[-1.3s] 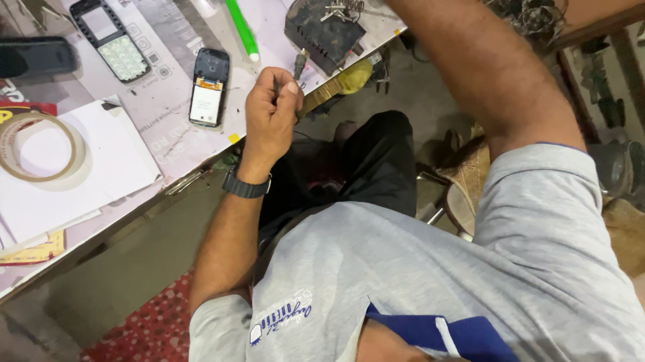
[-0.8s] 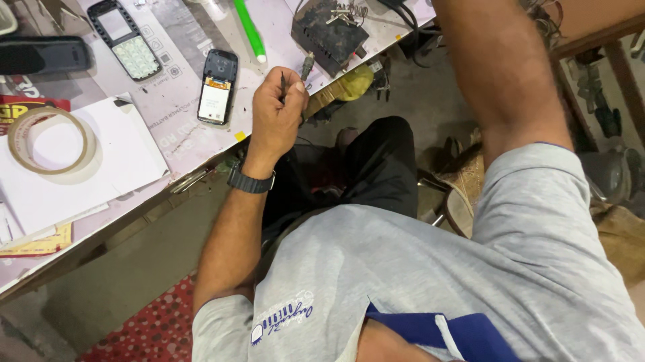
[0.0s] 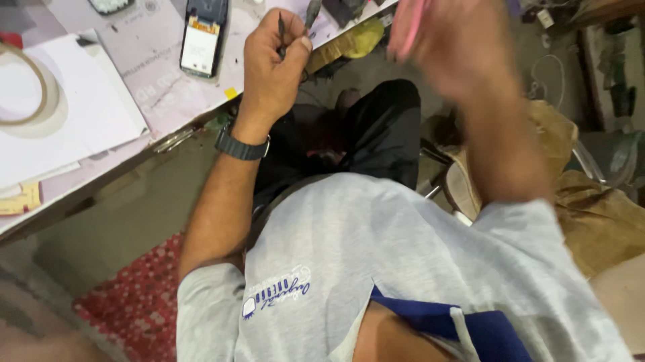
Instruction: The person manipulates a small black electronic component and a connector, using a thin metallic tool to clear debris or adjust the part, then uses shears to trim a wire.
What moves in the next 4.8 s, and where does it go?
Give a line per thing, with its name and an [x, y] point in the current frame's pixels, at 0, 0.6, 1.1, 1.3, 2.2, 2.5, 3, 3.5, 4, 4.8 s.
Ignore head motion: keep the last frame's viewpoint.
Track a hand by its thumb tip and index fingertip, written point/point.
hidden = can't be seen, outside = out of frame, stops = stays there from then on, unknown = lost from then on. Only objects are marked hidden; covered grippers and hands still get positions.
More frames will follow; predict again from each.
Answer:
pink-handled scissors: [406, 25] [365, 113] [367, 130] [368, 133] [371, 131] [370, 131] [357, 136] [367, 138] stops
thin black tweezers: [281, 48] [264, 49] [284, 73] [286, 74] [296, 82] [299, 81] [295, 95] [299, 96] [301, 97] [297, 95]
small black component with wires: hidden hidden [321, 61] [323, 61] [333, 75] [330, 74] [329, 75] [337, 82] stops
left hand: [304, 38]/[300, 41] [298, 44]/[296, 46] [320, 60]/[311, 59] [322, 60]/[315, 61] [334, 79]/[323, 79] [324, 77]/[324, 76] [326, 79]/[323, 78] [334, 85]/[329, 85] [332, 81]/[332, 79] [329, 84]/[326, 87]
right hand: [401, 57]/[391, 50] [393, 136]/[381, 135] [413, 165]/[355, 143] [414, 165]/[356, 144] [409, 162]/[358, 135] [418, 162]/[353, 142] [360, 163]/[357, 139] [379, 166]/[368, 154] [401, 168]/[360, 148] [367, 171]/[367, 153]

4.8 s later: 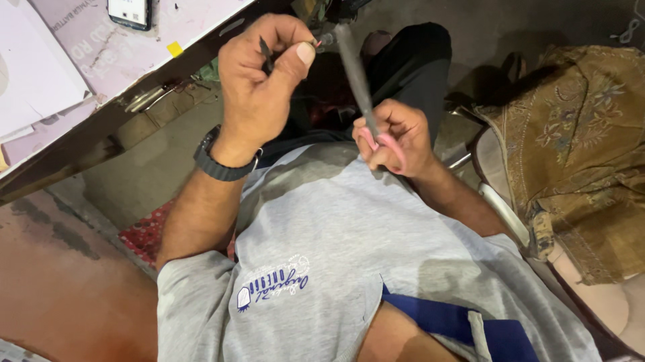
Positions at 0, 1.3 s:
thin black tweezers: [268, 62] [233, 57]
small black component with wires: [315, 43] [286, 48]
left hand: [307, 47]/[306, 51] [268, 51]/[281, 45]

